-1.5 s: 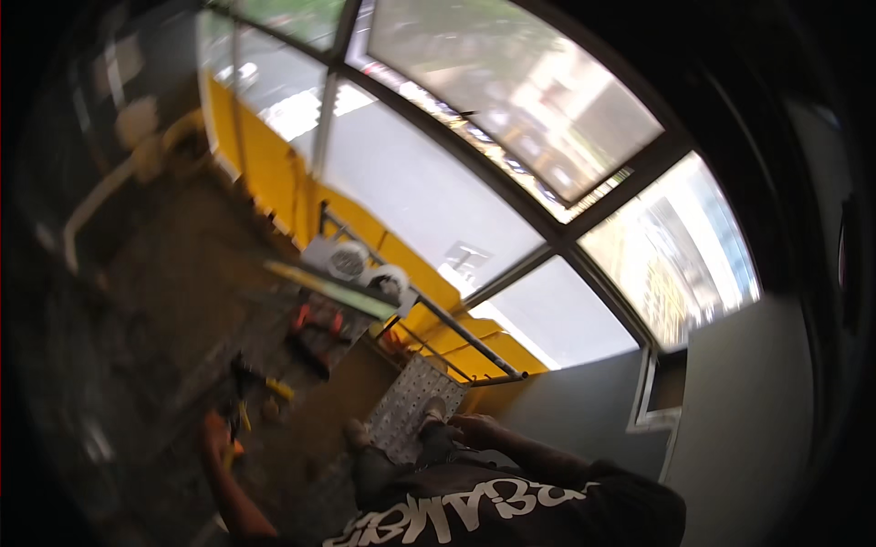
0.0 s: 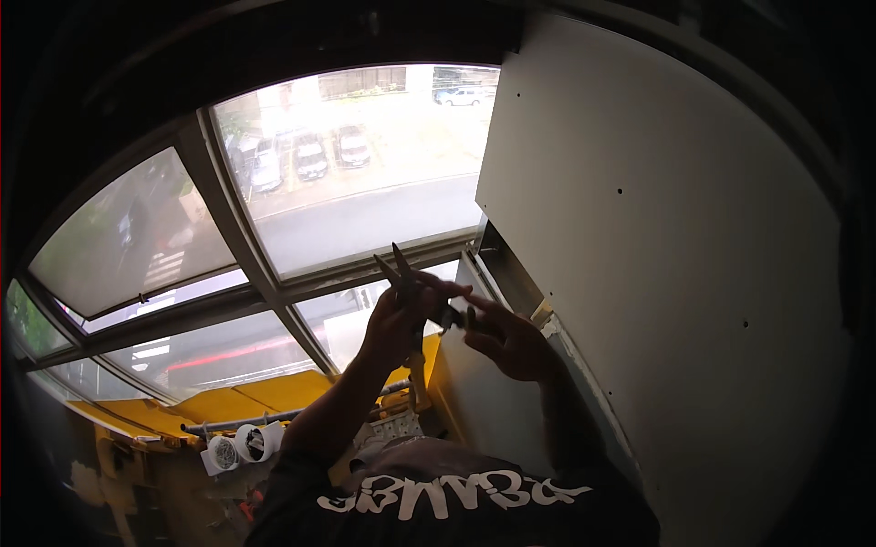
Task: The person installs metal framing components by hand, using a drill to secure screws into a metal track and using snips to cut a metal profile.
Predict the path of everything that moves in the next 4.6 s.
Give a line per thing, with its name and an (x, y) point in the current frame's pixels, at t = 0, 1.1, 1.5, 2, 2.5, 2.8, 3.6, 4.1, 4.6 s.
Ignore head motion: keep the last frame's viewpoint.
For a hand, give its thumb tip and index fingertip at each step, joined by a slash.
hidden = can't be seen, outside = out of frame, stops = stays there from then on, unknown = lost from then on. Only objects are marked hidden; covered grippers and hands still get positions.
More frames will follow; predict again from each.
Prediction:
yellow-handled tin snips: (427, 294) (503, 58) outside outside outside outside outside outside outside
left hand: (424, 289)/(448, 285) outside outside outside outside outside outside outside outside

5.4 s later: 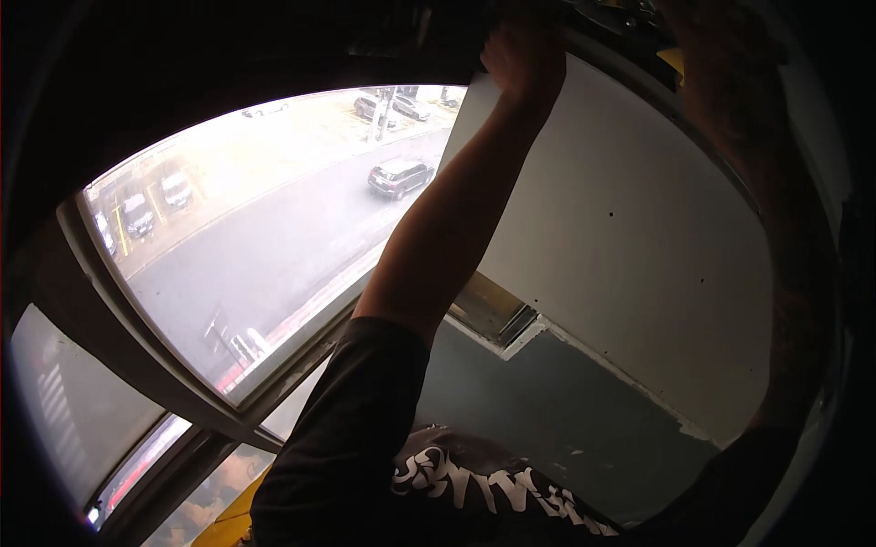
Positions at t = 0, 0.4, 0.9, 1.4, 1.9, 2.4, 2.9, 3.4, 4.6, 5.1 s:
yellow-handled tin snips: (646, 34) (660, 35) (648, 58) (652, 142) (608, 192) (519, 239) (425, 150) (377, 85) (319, 51) (342, 100)
left hand: (543, 1)/(526, 12) (541, 7)/(519, 1) (533, 15)/(505, 2) (498, 52)/(499, 44) (513, 5)/outside outside (494, 3)/outside (508, 9)/outside (517, 8)/outside (521, 12)/outside
right hand: (693, 52)/outside (710, 58)/outside (677, 96)/(670, 16) (633, 174)/(628, 167) (572, 231)/(558, 215) (484, 288)/(470, 265) (391, 218)/(359, 163) (361, 139)/(320, 90) (326, 107)/(285, 61) (340, 178)/(297, 129)

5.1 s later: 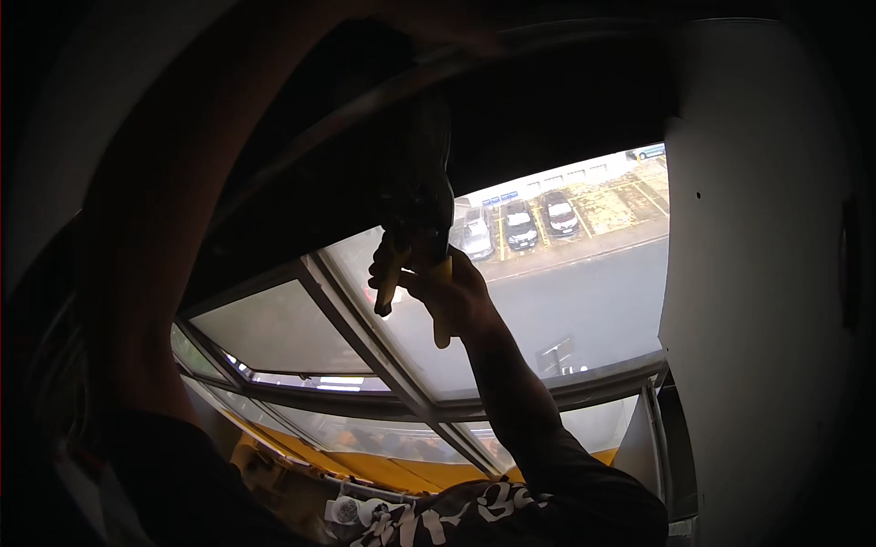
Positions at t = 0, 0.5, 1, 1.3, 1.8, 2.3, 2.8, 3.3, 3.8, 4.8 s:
yellow-handled tin snips: (419, 219) (590, 252) (405, 415) outside outside outside outside outside hidden hidden
red cordless drill: hidden hidden outside outside outside outside outside (405, 530) (673, 402) (678, 232)
left hand: (492, 49)/(490, 24) (509, 71)/(496, 42) (340, 419)/(317, 404) (397, 539)/(401, 535) outside outside outside (200, 546)/(194, 540) (403, 155)/(377, 71) (595, 36)/(559, 19)
right hand: (407, 278)/(392, 241) (556, 316)/(562, 255) (446, 452)/(429, 419) outside/(401, 544) outside outside/(359, 544) outside outside/(430, 531) (674, 410)/(682, 350) (669, 211)/(664, 185)

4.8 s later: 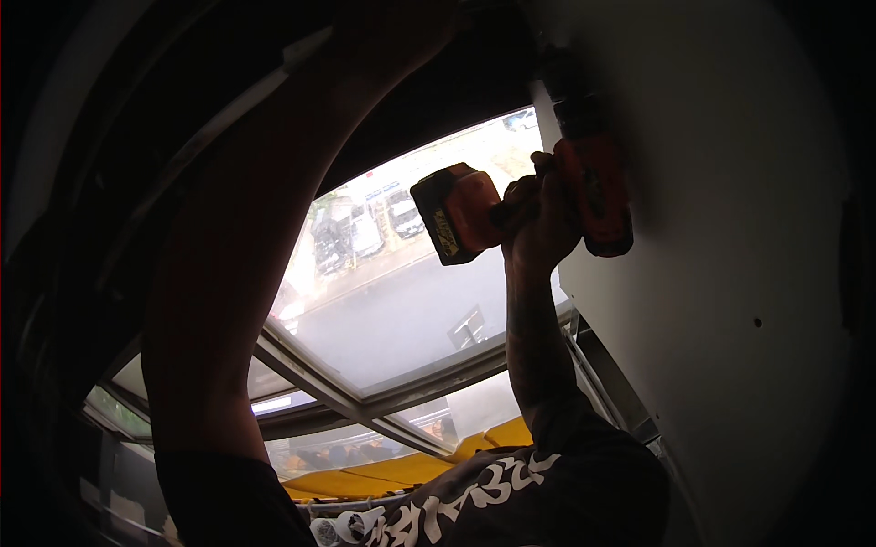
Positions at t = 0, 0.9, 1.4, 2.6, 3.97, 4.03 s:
red cordless drill: (561, 191) (559, 189) (566, 178) (561, 181) (517, 180) (511, 182)
left hand: (466, 20)/(430, 7) (458, 21)/(425, 8) (448, 18)/(428, 7) (445, 8)/(452, 6) (490, 27)/(461, 5) (492, 25)/(458, 6)
right hand: (550, 173)/(542, 151) (549, 165)/(539, 149) (554, 164)/(548, 158) (557, 159)/(545, 157) (548, 154)/(535, 136) (548, 153)/(534, 136)

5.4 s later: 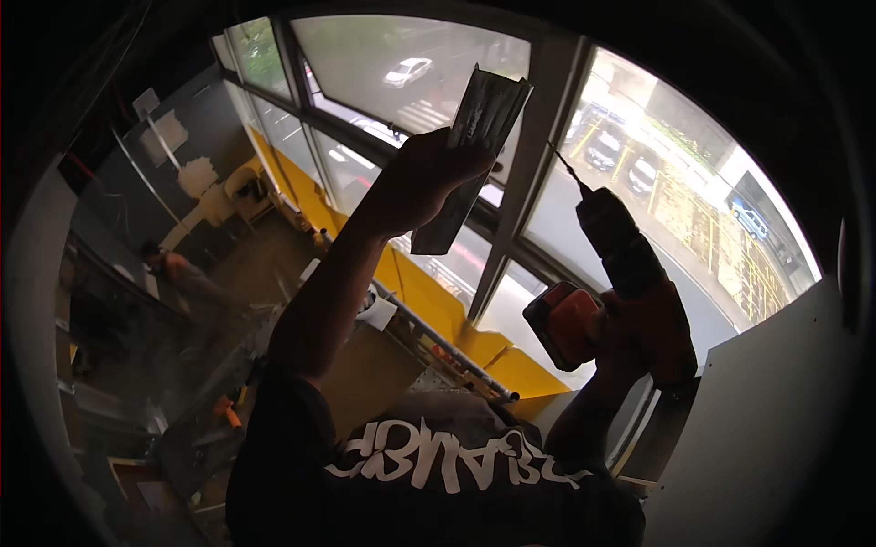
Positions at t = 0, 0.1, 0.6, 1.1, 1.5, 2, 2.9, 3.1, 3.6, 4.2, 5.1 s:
red cordless drill: (630, 308) (575, 310) (475, 351) (456, 361) (465, 361) (448, 373) (368, 366) (416, 347) (405, 357) (379, 375) (356, 377)
short metal channel piece: (468, 161) (390, 207) (308, 289) (290, 305) (296, 309) (295, 287) (256, 323) (248, 326) (255, 328) (252, 335) (247, 340)
left hand: (487, 157)/(491, 152) (409, 192)/(420, 197) (320, 279)/(324, 276) (300, 291)/(307, 289) (308, 298)/(316, 294) (306, 295)/(301, 285) (271, 315)/(270, 303) (263, 314)/(265, 306) (268, 319)/(269, 312) (267, 332)/(265, 321) (261, 345)/(259, 331)
right hand: (607, 313)/(616, 293) (547, 321)/(559, 306) (458, 368)/(461, 358) (441, 383)/(443, 369) (446, 383)/(450, 367) (426, 401)/(440, 352) (373, 392)/(364, 350) (403, 379)/(403, 345) (393, 389)/(392, 351) (377, 407)/(378, 362) (363, 413)/(349, 356)

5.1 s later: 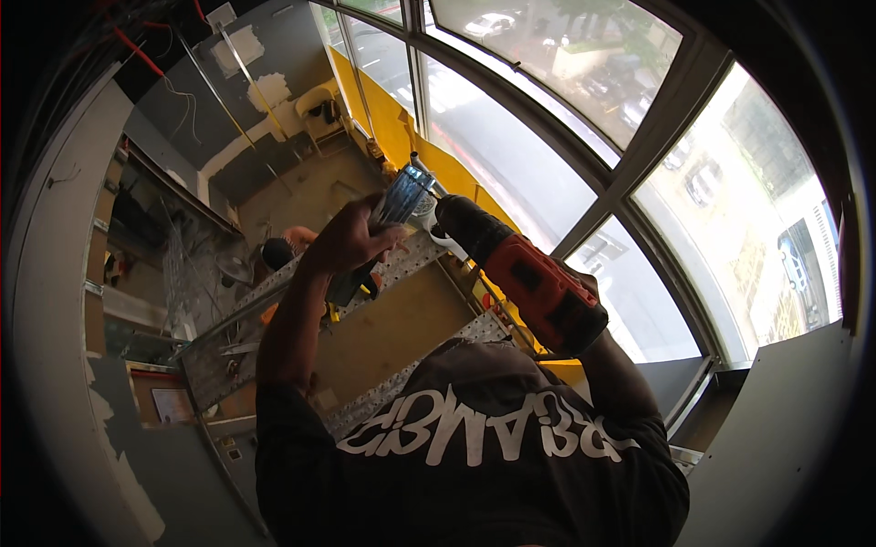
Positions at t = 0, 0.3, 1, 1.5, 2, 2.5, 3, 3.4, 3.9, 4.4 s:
red cordless drill: (527, 278) (516, 272) (489, 272) (498, 265) (520, 271) (522, 265) (510, 275) (529, 277) (504, 269) (386, 294)
short metal channel piece: (383, 226) (378, 230) (391, 211) (388, 204) (387, 206) (363, 186) (350, 220) (328, 237) (340, 333) (357, 422)
left hand: (402, 233)/(399, 218) (398, 232)/(396, 208) (405, 227)/(401, 207) (386, 216)/(387, 189) (378, 219)/(377, 181) (378, 212)/(368, 189) (359, 231)/(363, 200) (339, 248)/(345, 215) (347, 341)/(328, 323) (367, 416)/(346, 428)
right hand: (521, 318)/(526, 254) (513, 315)/(514, 261) (487, 311)/(496, 251) (496, 290)/(498, 261) (519, 294)/(511, 270) (515, 300)/(507, 280) (502, 299)/(500, 275) (545, 296)/(533, 284) (493, 292)/(496, 270) (396, 301)/(389, 282)

